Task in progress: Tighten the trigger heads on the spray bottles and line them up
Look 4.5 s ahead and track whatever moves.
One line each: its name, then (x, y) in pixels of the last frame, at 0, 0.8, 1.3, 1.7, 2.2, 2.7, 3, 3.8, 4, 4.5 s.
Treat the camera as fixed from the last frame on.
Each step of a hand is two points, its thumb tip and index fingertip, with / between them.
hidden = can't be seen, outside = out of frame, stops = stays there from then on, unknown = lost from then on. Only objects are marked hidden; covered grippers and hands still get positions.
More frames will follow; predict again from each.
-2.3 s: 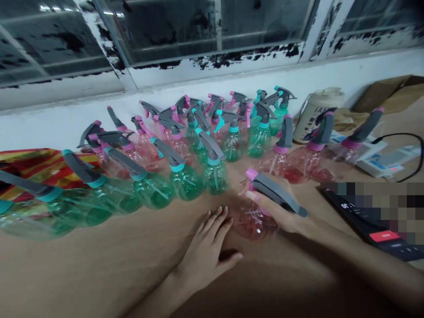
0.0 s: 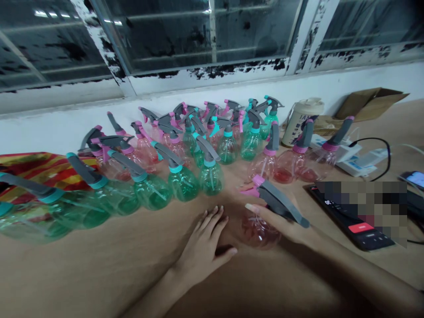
pink spray bottle with grey trigger head: (264, 216) (266, 216) (266, 213) (249, 175) (239, 166) stops
pink spray bottle with grey trigger head: (268, 157) (268, 157) (268, 157) (268, 157) (268, 157) (268, 157) (268, 157) (276, 162) (287, 181) (284, 257)
left hand: (235, 250)/(229, 219) (234, 250)/(228, 219) (234, 249)/(228, 219) (234, 249)/(228, 220) (234, 249)/(228, 219) (233, 248)/(229, 218) (232, 247)/(229, 218) (229, 239)/(232, 223) (242, 240)/(243, 220) (282, 288)/(262, 225)
right hand: (248, 207)/(243, 195) (251, 231)/(245, 184) (265, 229)/(266, 204) (247, 184)/(251, 169) (237, 169)/(244, 159) (238, 170)/(244, 156) (273, 167)/(274, 163) (264, 164)/(270, 163) (277, 183)/(276, 179) (284, 278)/(277, 251)

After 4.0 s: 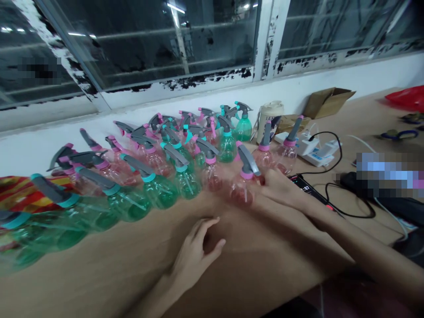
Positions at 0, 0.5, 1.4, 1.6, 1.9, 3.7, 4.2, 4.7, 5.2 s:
pink spray bottle with grey trigger head: (245, 180) (237, 253) (240, 312) (236, 297) (222, 219) (198, 271) (190, 276) (202, 261) (191, 262)
left hand: (219, 240)/(218, 221) (251, 279)/(232, 223) outside/(243, 244) (232, 278)/(221, 228) (210, 248)/(206, 220) (202, 275)/(200, 245) (204, 270)/(199, 242) stops
right hand: (243, 183)/(245, 179) (243, 268)/(240, 245) (237, 262)/(223, 252) (242, 239)/(236, 242) (238, 200)/(243, 205) (216, 226)/(214, 214) (212, 233)/(209, 220) (216, 227)/(216, 229) (214, 236)/(209, 217)

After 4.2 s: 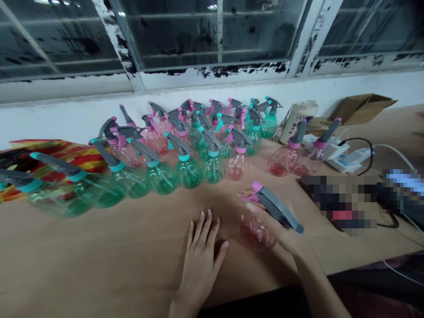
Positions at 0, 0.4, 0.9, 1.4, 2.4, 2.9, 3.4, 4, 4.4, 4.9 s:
right hand: (248, 207)/(243, 197) (249, 204)/(247, 206) (248, 211)/(242, 195) (248, 210)/(242, 198) (250, 208)/(247, 194) (251, 206)/(244, 196) (249, 202)/(247, 202) (250, 208)/(244, 196) (249, 208)/(243, 194) (248, 203)/(245, 198)

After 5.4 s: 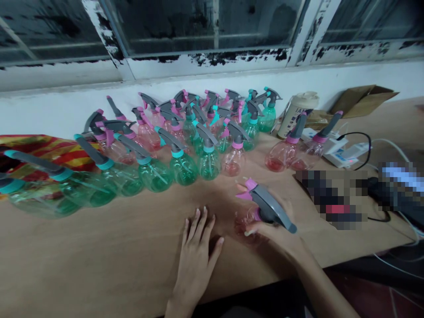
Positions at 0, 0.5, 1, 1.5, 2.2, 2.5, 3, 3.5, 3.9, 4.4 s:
pink spray bottle with grey trigger head: (256, 217) (258, 219) (273, 182) (267, 154) (260, 147) stops
pink spray bottle with grey trigger head: (287, 146) (287, 146) (287, 146) (287, 146) (287, 146) (287, 146) (284, 146) (290, 152) (287, 175) (239, 220)
left hand: (218, 237)/(216, 217) (218, 237)/(215, 216) (216, 237)/(213, 216) (213, 239)/(215, 216) (210, 239)/(216, 217) (211, 239)/(215, 213) (215, 236)/(216, 210) (215, 235)/(217, 210) (228, 243)/(233, 213) (243, 256)/(223, 209)

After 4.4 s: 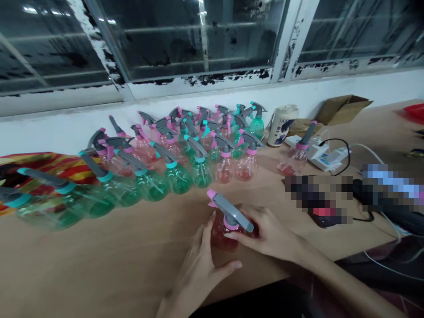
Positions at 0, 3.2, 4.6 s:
pink spray bottle with grey trigger head: (229, 225) (234, 215) (234, 216)
left hand: (234, 260)/(214, 215) (223, 244)/(221, 218) (224, 245)/(221, 219)
right hand: (232, 236)/(232, 227) (227, 206)/(226, 209) (226, 208)/(222, 203)

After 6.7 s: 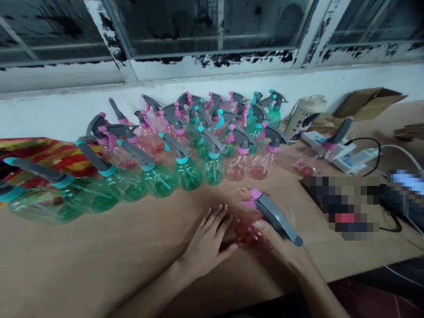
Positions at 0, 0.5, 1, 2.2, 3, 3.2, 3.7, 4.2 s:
pink spray bottle with grey trigger head: hidden (257, 222) (256, 220) hidden (303, 194) (302, 176) (298, 158) (293, 151)
left hand: (237, 246)/(233, 219) (237, 246)/(233, 218) (237, 246)/(234, 218) (236, 245)/(233, 220) (233, 241)/(233, 217) (230, 239)/(232, 215) (229, 237)/(232, 211) (227, 236)/(235, 210)

